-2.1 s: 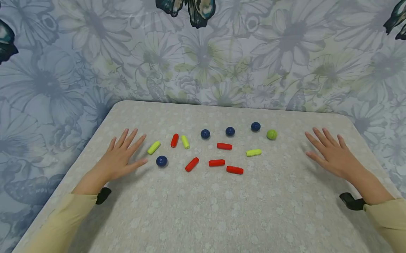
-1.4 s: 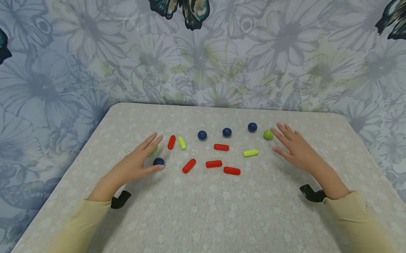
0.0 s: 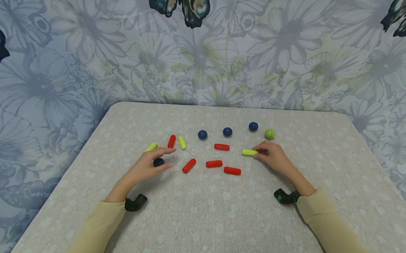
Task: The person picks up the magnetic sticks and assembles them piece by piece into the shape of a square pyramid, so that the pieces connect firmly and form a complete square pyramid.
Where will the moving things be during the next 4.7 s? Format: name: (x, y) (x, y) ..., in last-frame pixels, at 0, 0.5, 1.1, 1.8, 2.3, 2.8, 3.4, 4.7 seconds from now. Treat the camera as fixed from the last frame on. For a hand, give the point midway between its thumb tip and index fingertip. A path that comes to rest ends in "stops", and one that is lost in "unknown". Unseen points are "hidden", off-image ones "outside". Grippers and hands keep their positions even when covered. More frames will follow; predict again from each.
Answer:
yellow-green magnetic stick: (250, 153) (238, 160) (222, 174) (215, 184) stops
dark blue magnetic ball: (253, 126) (253, 126) (253, 126) (253, 126) (253, 126) (253, 126) (252, 126) (231, 183)
left hand: (169, 158) (187, 159) (206, 175) (207, 184) stops
right hand: (248, 153) (236, 161) (220, 175) (213, 186) (238, 146) (246, 122) (243, 124) (226, 184)

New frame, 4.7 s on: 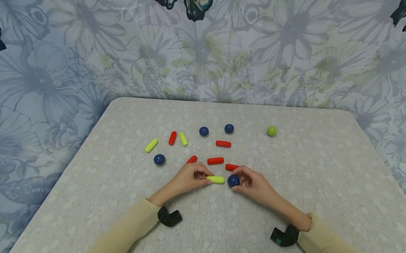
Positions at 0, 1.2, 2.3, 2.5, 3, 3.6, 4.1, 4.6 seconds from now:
dark blue magnetic ball: (233, 181) (230, 180) (231, 180) (231, 180) (231, 178) (231, 177) (232, 177) (229, 193)
dark blue magnetic ball: (159, 160) (159, 160) (159, 160) (159, 161) (175, 173) (196, 177) (202, 179) (205, 174)
left hand: (207, 180) (208, 180) (159, 157) (158, 161) (173, 174) (193, 177) (199, 178) (199, 173)
right hand: (228, 182) (223, 181) (223, 181) (224, 180) (224, 179) (224, 178) (225, 178) (223, 192)

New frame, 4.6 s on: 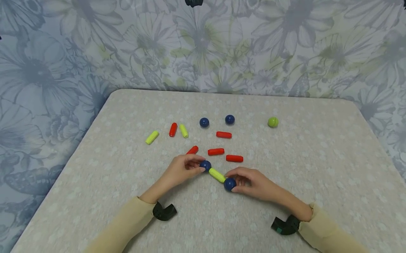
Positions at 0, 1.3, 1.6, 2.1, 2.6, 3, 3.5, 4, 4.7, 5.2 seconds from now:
dark blue magnetic ball: (230, 184) (216, 199) stops
dark blue magnetic ball: (206, 166) (217, 167) stops
yellow-green magnetic stick: (184, 131) (184, 131) (184, 131) (184, 131) (183, 133) (183, 131) (184, 132) (186, 130) (200, 161) (203, 163)
left hand: (200, 165) (201, 158) (179, 133) (177, 126) (178, 132) (180, 131) (180, 133) (185, 132) (199, 162) (202, 166)
right hand: (223, 184) (210, 196) (209, 196) (209, 196) (210, 195) (210, 195) (210, 195) (210, 195) stops

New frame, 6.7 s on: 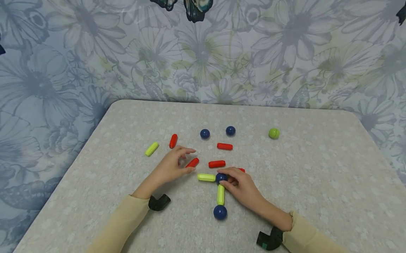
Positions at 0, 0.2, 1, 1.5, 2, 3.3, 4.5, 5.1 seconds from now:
yellow-green magnetic stick: (221, 195) (221, 195) (221, 195) (221, 195) (221, 195) (221, 201) (203, 199) (205, 201)
dark blue magnetic ball: (220, 212) (220, 212) (220, 212) (220, 212) (220, 212) (220, 219) (187, 198) (189, 200)
dark blue magnetic ball: (221, 179) (221, 179) (221, 179) (221, 179) (221, 180) (222, 184) (220, 200) (221, 201)
yellow-green magnetic stick: (207, 177) (207, 177) (207, 177) (207, 177) (207, 177) (207, 182) (220, 184) (221, 185)
dark blue magnetic ball: (205, 134) (205, 134) (204, 133) (189, 157) (190, 180) (192, 180) (220, 170) (221, 170)
red magnetic stick: (241, 170) (241, 170) (241, 170) (241, 170) (241, 170) (241, 170) hidden (230, 170)
left hand: (190, 161) (190, 156) (201, 132) (187, 155) (186, 181) (217, 221) (185, 201) (192, 205)

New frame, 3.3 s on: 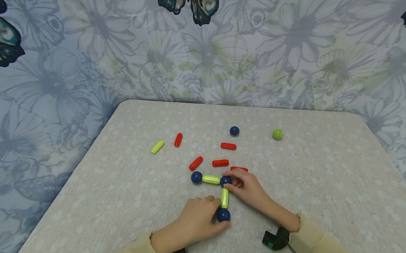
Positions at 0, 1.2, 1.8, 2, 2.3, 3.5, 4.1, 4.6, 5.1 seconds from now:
yellow-green magnetic stick: (225, 198) (207, 196) (209, 198) (209, 198) (210, 199) (216, 198) stops
dark blue magnetic ball: (223, 216) (192, 194) (193, 197) (193, 197) (194, 197) (200, 196) stops
dark blue magnetic ball: (226, 182) (223, 198) (225, 199) (225, 199) (226, 200) (231, 199) stops
yellow-green magnetic stick: (211, 180) (224, 182) (225, 183) (225, 183) (226, 183) (230, 183) stops
dark blue magnetic ball: (197, 177) (224, 168) (225, 168) (225, 168) (225, 169) (230, 168) stops
yellow-green magnetic stick: (157, 147) (157, 147) (157, 147) (157, 147) (157, 147) (157, 147) (157, 146) (185, 150) (213, 169)
red magnetic stick: (239, 169) hidden (234, 168) (234, 168) (242, 165) (248, 161) stops
left hand: (220, 218) (189, 198) (196, 202) (196, 201) (197, 201) (183, 164) (153, 147) (180, 152) (210, 171)
right hand: (218, 181) (221, 170) (221, 169) (223, 169) (226, 170) (223, 166) stops

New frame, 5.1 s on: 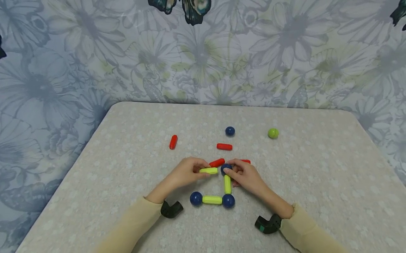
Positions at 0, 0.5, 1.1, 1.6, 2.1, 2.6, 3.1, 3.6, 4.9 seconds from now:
dark blue magnetic ball: (230, 131) (230, 131) (230, 131) (230, 131) (230, 131) (230, 131) (230, 131) (230, 127) (196, 168)
left hand: (206, 173) (208, 172) (207, 171) (206, 170) (197, 156) (224, 128) (230, 129) (228, 127) (194, 166)

